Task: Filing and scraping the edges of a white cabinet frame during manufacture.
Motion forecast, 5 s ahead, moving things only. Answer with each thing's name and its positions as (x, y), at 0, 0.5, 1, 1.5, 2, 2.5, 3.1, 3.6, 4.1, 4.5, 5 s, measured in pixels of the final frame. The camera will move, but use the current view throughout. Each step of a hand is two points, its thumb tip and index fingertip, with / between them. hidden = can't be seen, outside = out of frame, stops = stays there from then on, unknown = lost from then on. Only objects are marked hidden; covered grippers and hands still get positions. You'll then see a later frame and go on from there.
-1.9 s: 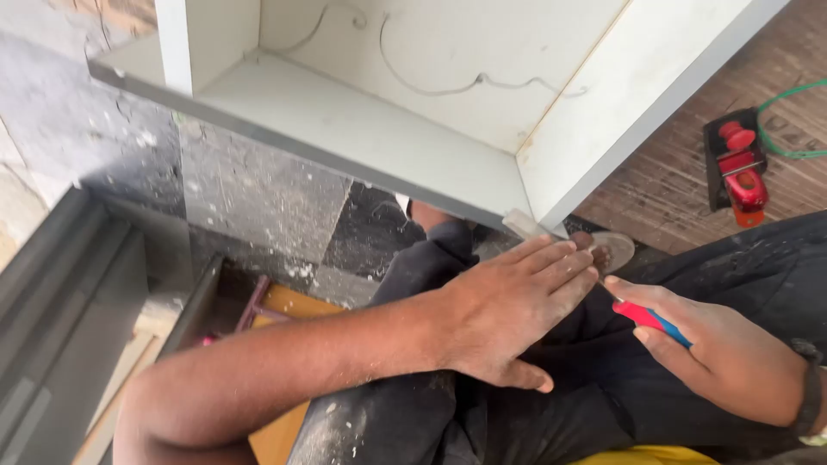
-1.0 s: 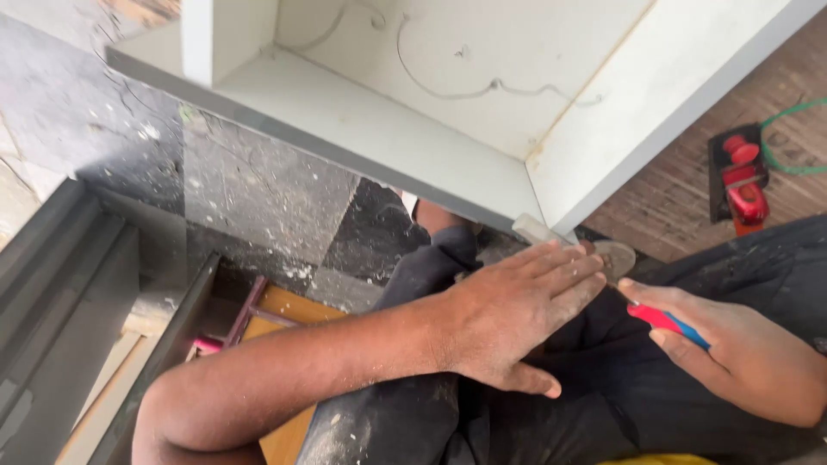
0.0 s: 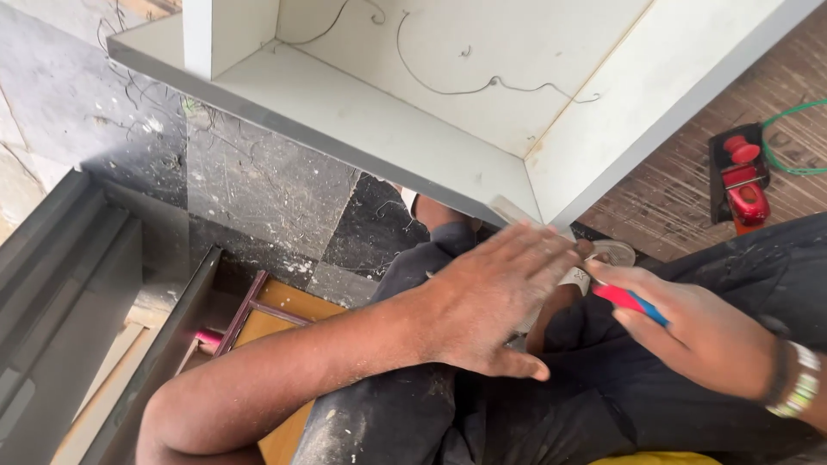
chisel with blue and red handle: (591, 275) (596, 273) (584, 277) (583, 272) (649, 243) (652, 250) (565, 268) (556, 264) (559, 262) (548, 251) (552, 258)
left hand: (538, 379)/(572, 246) (542, 376)/(574, 249) (540, 384)/(566, 253) (536, 377)/(560, 244) (507, 265)/(504, 209) (460, 202)/(437, 196) (494, 231)/(484, 276) (487, 215)/(503, 257) (482, 205)/(496, 249) (474, 197)/(488, 243) (482, 207)/(493, 251)
right hand: (615, 321)/(592, 261) (628, 320)/(607, 272) (614, 323)/(592, 269) (613, 311)/(585, 256) (676, 290)/(647, 246) (666, 286)/(666, 199) (577, 298)/(550, 232) (572, 295)/(545, 236) (565, 289)/(547, 231) (553, 282)/(532, 223) (559, 288)/(535, 226)

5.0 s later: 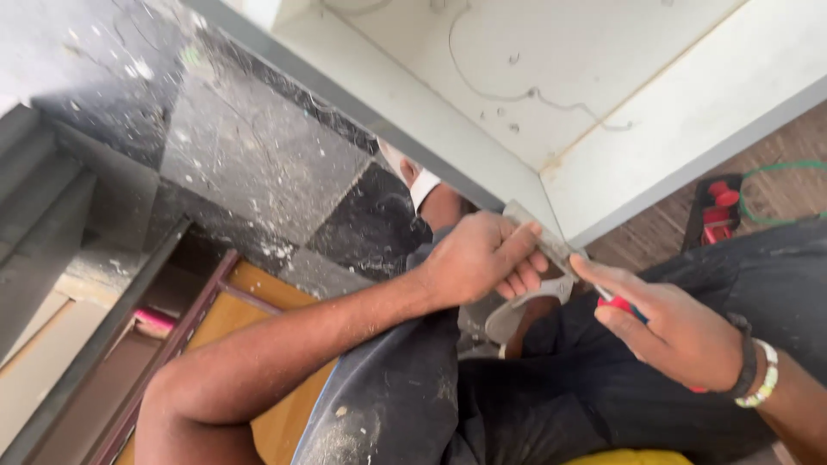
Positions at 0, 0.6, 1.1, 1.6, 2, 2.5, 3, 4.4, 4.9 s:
chisel with blue and red handle: (596, 287) (589, 282) (568, 265) (583, 272) (577, 271) (570, 273) (564, 262) (536, 231) (542, 228)
left hand: (537, 228)/(535, 272) (531, 219)/(529, 264) (505, 195)/(514, 242) (522, 209)/(519, 256) (515, 206)/(518, 250) (509, 202)/(510, 249) (501, 193)/(503, 239) (470, 165)/(476, 210) (475, 167)/(475, 214)
right hand: (596, 316)/(574, 251) (585, 310)/(564, 249) (561, 289)/(541, 231) (578, 302)/(556, 240) (573, 295)/(552, 233) (562, 295)/(543, 236) (557, 286)/(535, 227) (527, 255)/(507, 198) (535, 252)/(511, 195)

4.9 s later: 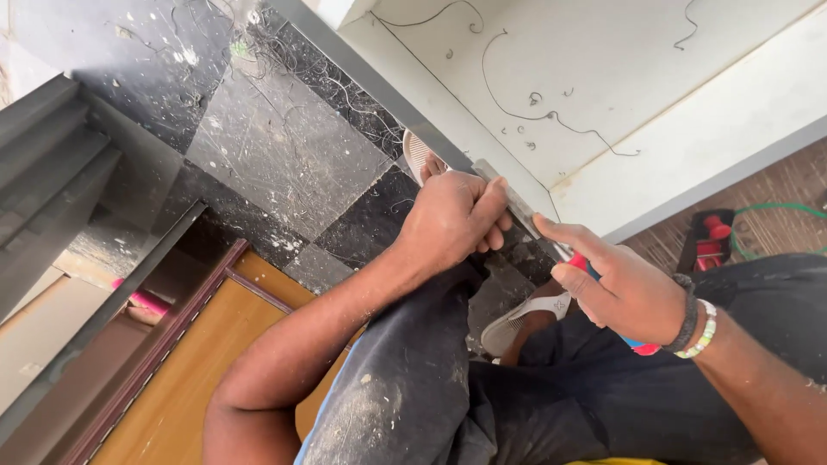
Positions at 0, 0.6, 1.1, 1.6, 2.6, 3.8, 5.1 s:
chisel with blue and red handle: (563, 251) (559, 251) (689, 203) (703, 216) (557, 270) (541, 259) (518, 247)
left hand: (507, 182)/(499, 228) (494, 191)/(484, 228) (478, 212)/(493, 195) (487, 219)/(497, 202) (512, 213)/(504, 263) (500, 203)/(496, 254) (468, 190)/(472, 244)
right hand: (553, 273)/(535, 214) (555, 277)/(531, 215) (680, 229)/(695, 157) (703, 239)/(698, 169) (545, 291)/(539, 239) (537, 279)/(518, 225) (506, 266)/(490, 209)

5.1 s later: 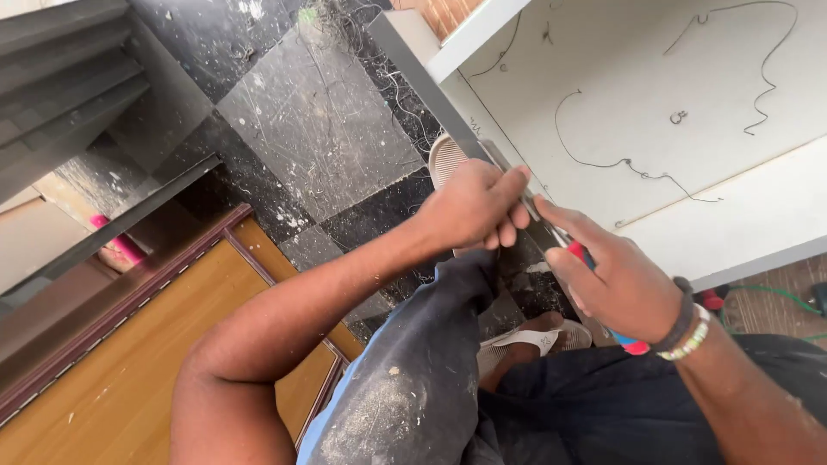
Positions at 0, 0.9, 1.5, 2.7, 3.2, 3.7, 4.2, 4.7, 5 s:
chisel with blue and red handle: (562, 238) (554, 227) (552, 221) (528, 195) (516, 177) (503, 170) (496, 164) (667, 190) (747, 208)
left hand: (525, 168)/(515, 225) (517, 155)/(503, 207) (517, 149)/(497, 208) (487, 120)/(477, 178) (473, 98)/(465, 161) (455, 91)/(445, 154) (457, 79)/(448, 138) (427, 40)/(383, 13) (463, 104)/(464, 52)
right hand: (546, 254)/(538, 196) (542, 244)/(530, 188) (541, 240)/(523, 182) (514, 211)/(503, 155) (503, 195)/(493, 139) (486, 188)/(475, 132) (475, 180)/(467, 129) (657, 214)/(670, 151) (740, 227)/(764, 155)

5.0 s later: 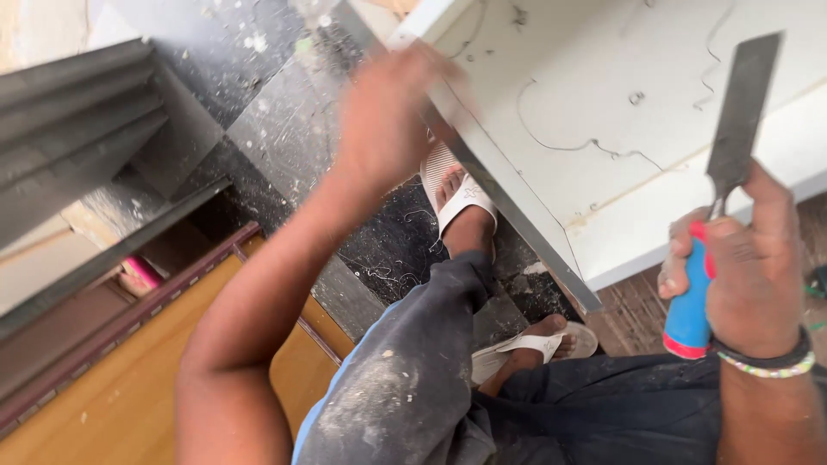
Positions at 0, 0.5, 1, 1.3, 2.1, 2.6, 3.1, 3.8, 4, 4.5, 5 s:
chisel with blue and red handle: (717, 204) outside outside outside (730, 269) (721, 200) (738, 204) (741, 200) (745, 202) (752, 214) (763, 215)
left hand: (454, 122)/(452, 76) (562, 143)/(568, 135) (639, 143)/(645, 82) (710, 226)/(704, 157) (749, 322)/(675, 306) (753, 231)/(670, 226) (795, 233)/(719, 221) (802, 236)/(722, 221) (794, 236)/(718, 223) (809, 246)/(731, 230) outside/(752, 234)
right hand: (712, 220)/(728, 155) outside outside outside (734, 242)/(704, 246) (735, 181)/(708, 169) (731, 180)/(707, 172) (727, 179)/(707, 168) (734, 178)/(712, 176) (737, 190)/(717, 182) (747, 190)/(729, 184)

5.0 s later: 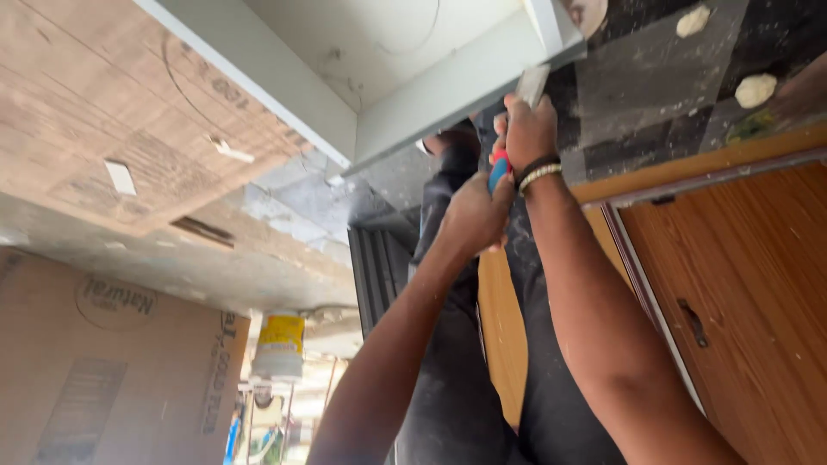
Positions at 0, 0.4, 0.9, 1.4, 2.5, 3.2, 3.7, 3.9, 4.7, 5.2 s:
chisel with blue and red handle: (513, 134) (514, 135) (516, 138) (528, 130) (531, 124) (528, 120) (530, 114) (536, 113) (606, 165) (612, 148)
left hand: (511, 176)/(499, 193) (513, 173)/(503, 200) (510, 168)/(495, 189) (529, 159)/(510, 180) (529, 163)/(513, 187) (528, 161)/(516, 184) (532, 152)/(518, 180) (543, 149)/(529, 183) (512, 82)/(493, 62) (567, 39)/(562, 37)
right hand: (512, 99)/(510, 97) (511, 99)/(514, 101) (514, 103)/(514, 100) (528, 93)/(525, 91) (529, 86)/(526, 83) (527, 87)/(521, 82) (526, 79)/(524, 80) (527, 75)/(523, 76) (606, 98)/(593, 99) (615, 88)/(602, 86)

